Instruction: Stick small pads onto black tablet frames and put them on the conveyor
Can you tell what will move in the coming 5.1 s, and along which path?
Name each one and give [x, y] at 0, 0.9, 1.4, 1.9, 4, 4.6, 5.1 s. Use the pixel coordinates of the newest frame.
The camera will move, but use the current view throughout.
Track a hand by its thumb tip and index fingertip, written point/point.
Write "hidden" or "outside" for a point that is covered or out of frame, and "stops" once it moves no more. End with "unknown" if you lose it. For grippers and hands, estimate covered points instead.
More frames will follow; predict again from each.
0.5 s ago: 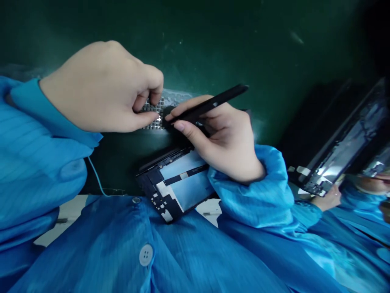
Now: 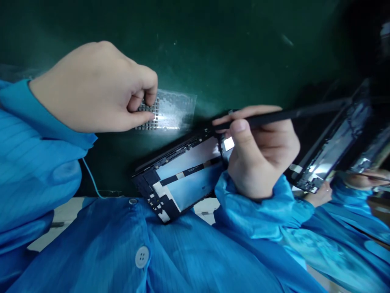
black tweezers: [274, 117] [245, 41] [272, 133] [266, 151] [298, 214] [361, 120] outside
black tablet frame: [186, 171] [186, 171] [186, 171] [186, 171] [208, 167] hidden hidden
left hand: [160, 109]/[138, 104] [154, 96]/[138, 98] [151, 105]/[137, 102] unknown
right hand: [227, 121]/[229, 113] [195, 91]/[196, 83] [232, 134]/[238, 127] [226, 142]/[233, 132] [272, 195]/[270, 199] [320, 79]/[301, 85] unknown

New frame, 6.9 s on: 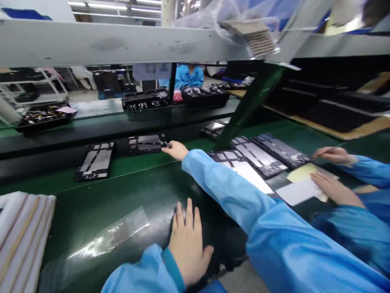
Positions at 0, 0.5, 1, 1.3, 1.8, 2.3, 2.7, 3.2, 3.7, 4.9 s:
black tweezers: hidden hidden [173, 219] [130, 209] [132, 209] [157, 252] [153, 246] [136, 214] [161, 247] [136, 214]
black tablet frame: [148, 143] [143, 161] [144, 210] [146, 264] stops
left hand: [216, 249]/[201, 207] [144, 163]/[145, 165] unknown
right hand: [166, 148]/[170, 151] [148, 177]/[154, 183] [161, 231]/[162, 226] [122, 222]/[127, 217] [124, 222]/[126, 220] [150, 263]/[147, 256] [143, 254]/[138, 247] [127, 227]/[130, 224] [155, 250]/[154, 247] [130, 228]/[135, 224]

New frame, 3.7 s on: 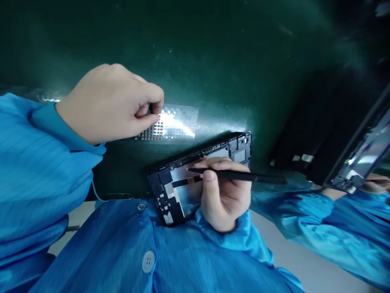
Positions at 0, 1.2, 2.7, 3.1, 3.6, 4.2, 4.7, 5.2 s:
black tweezers: [235, 175] [206, 91] [201, 99] [285, 156] [276, 123] [199, 106] [295, 203] [283, 206]
black tablet frame: [199, 177] [199, 177] [199, 177] [199, 177] [199, 177] [199, 177] [216, 179] [213, 177]
left hand: [149, 113]/[147, 116] [153, 112]/[146, 117] [153, 115]/[148, 118] [160, 113]/[147, 115] [161, 114]/[149, 116] [158, 115]/[150, 116] [182, 185]/[175, 153] [199, 196]/[175, 156]
right hand: [210, 168]/[213, 166] [179, 114]/[181, 111] [170, 120]/[174, 115] [251, 148]/[256, 145] [219, 135]/[219, 128] [167, 126]/[170, 119] [263, 195]/[266, 191] [250, 194]/[259, 194]

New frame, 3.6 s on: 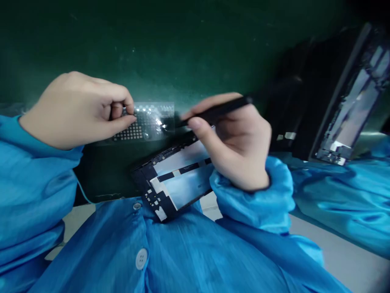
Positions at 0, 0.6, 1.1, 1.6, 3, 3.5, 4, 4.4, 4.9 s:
black tweezers: [229, 107] [161, 101] [276, 183] [267, 187] hidden [323, 77] [307, 168] [155, 77] [150, 76]
black tablet frame: [182, 171] [182, 171] [193, 168] [193, 167] hidden hidden hidden hidden hidden
black tablet frame: hidden hidden hidden hidden outside outside [174, 187] [162, 177] [162, 177]
left hand: [132, 114]/[126, 118] [131, 116]/[128, 118] [169, 180]/[159, 150] [182, 187]/[159, 153] [103, 96]/[102, 75] outside [151, 141]/[147, 140] [121, 117]/[124, 119] [121, 108]/[122, 108]
right hand: [183, 125]/[185, 119] [134, 124]/[141, 118] [247, 179]/[250, 175] [236, 180]/[244, 179] outside unknown

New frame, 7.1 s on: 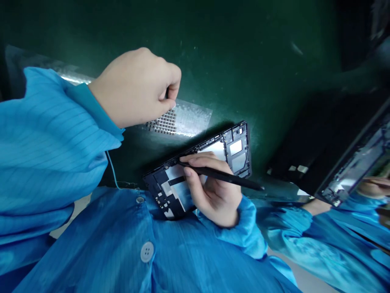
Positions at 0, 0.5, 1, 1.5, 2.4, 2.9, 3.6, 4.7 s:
black tweezers: [222, 176] [224, 93] [265, 99] [267, 149] [242, 87] [279, 145] [218, 95] [285, 191]
left hand: [167, 97]/[164, 101] [172, 95]/[165, 101] [171, 97]/[164, 101] [174, 100]/[162, 102] [186, 97]/[160, 99] [176, 106]/[159, 99] [166, 111]/[159, 103] [188, 189]/[163, 164]
right hand: [186, 169]/[190, 161] [185, 112]/[188, 103] [219, 112]/[218, 107] [226, 146]/[233, 138] [205, 108]/[205, 103] [235, 141]/[239, 134] [182, 115]/[183, 109] [251, 184]/[258, 182]

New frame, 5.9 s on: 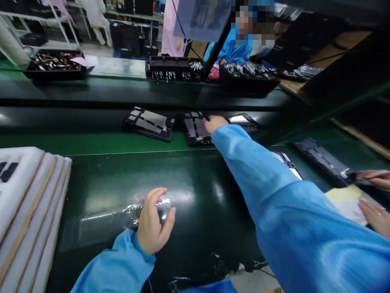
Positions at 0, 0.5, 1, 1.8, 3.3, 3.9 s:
black tweezers: hidden hidden [268, 250] [163, 205] [165, 209] [185, 233]
black tablet frame: [151, 123] [152, 154] [191, 290] [168, 264] stops
left hand: [169, 207]/[164, 191] [141, 170]/[144, 167] [185, 249]/[187, 237] [146, 214]/[143, 212] [153, 206]/[146, 208] [150, 216]/[140, 209]
right hand: [194, 122]/[199, 119] [157, 157]/[168, 171] [253, 250]/[241, 240] [152, 221]/[152, 216] [153, 223]/[153, 218] [172, 236]/[170, 233]

